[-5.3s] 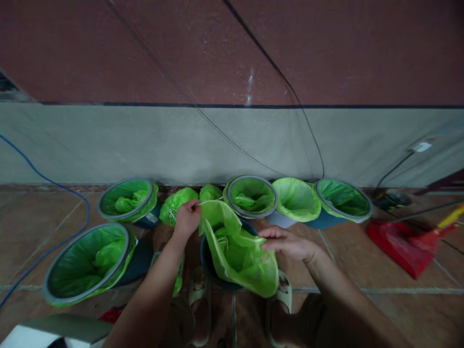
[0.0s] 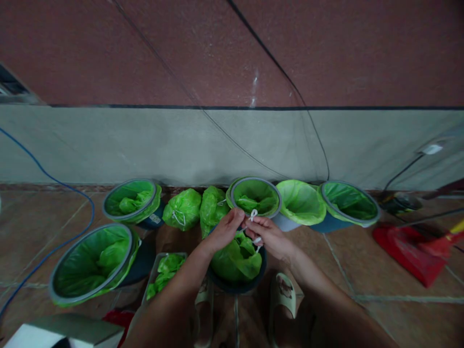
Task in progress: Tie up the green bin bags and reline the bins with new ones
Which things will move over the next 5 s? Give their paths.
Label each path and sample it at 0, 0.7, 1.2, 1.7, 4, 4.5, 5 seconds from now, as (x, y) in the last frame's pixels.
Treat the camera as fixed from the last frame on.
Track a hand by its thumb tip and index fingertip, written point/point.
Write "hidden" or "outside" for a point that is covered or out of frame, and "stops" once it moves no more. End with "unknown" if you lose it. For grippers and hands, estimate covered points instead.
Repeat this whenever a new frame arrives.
left hand: (245, 215)/(248, 226) (251, 234)/(256, 238) (247, 227)/(246, 241) (243, 236)/(250, 239) unknown
right hand: (245, 222)/(246, 230) (252, 224)/(245, 212) (249, 240)/(249, 241) (257, 238)/(247, 235) (247, 227)/(247, 231) (244, 230)/(243, 224) (247, 236)/(239, 227)

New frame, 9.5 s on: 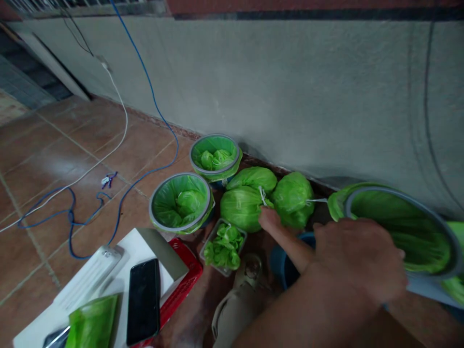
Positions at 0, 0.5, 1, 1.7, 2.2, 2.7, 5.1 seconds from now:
empty green bin bag: hidden hidden (273, 207) (405, 302) outside (410, 291) outside

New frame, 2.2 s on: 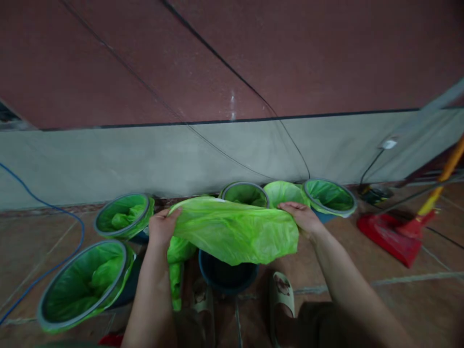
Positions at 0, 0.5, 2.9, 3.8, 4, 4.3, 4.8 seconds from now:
empty green bin bag: (236, 230) (228, 230) (243, 227) (258, 228) (266, 234) (273, 235) (290, 228)
right hand: (277, 204)/(279, 207) (278, 200)/(280, 200) (253, 209)/(249, 201) (271, 194)/(271, 196) (311, 183)/(312, 187) (317, 183)/(317, 187) (337, 183)/(337, 188)

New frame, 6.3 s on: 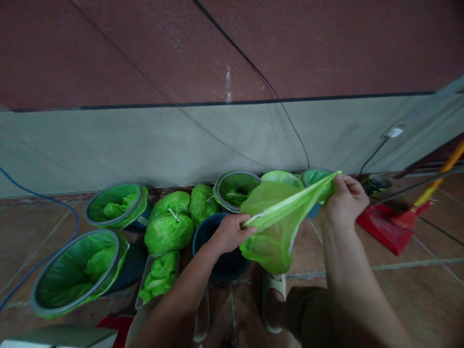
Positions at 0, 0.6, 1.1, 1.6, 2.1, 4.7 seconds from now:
empty green bin bag: (274, 222) (268, 222) (254, 207) (243, 207) (213, 208) (216, 210)
left hand: (255, 230)/(251, 233) (223, 241)/(229, 231) (192, 204)/(193, 196) (189, 206)/(190, 201) (143, 195)/(148, 199) (146, 196)/(146, 192)
right hand: (333, 176)/(335, 179) (341, 182)/(343, 185) (337, 181)/(339, 183) (341, 180)/(342, 184) (282, 190)/(283, 191) (276, 190)/(276, 182)

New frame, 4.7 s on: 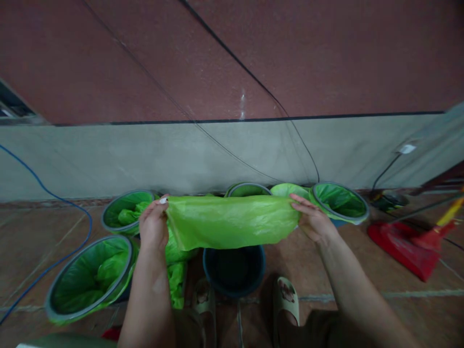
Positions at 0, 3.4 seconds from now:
empty green bin bag: (232, 220) (239, 264)
left hand: (169, 204)/(168, 200) (228, 234)/(228, 229)
right hand: (292, 204)/(290, 195) (249, 258)/(250, 260)

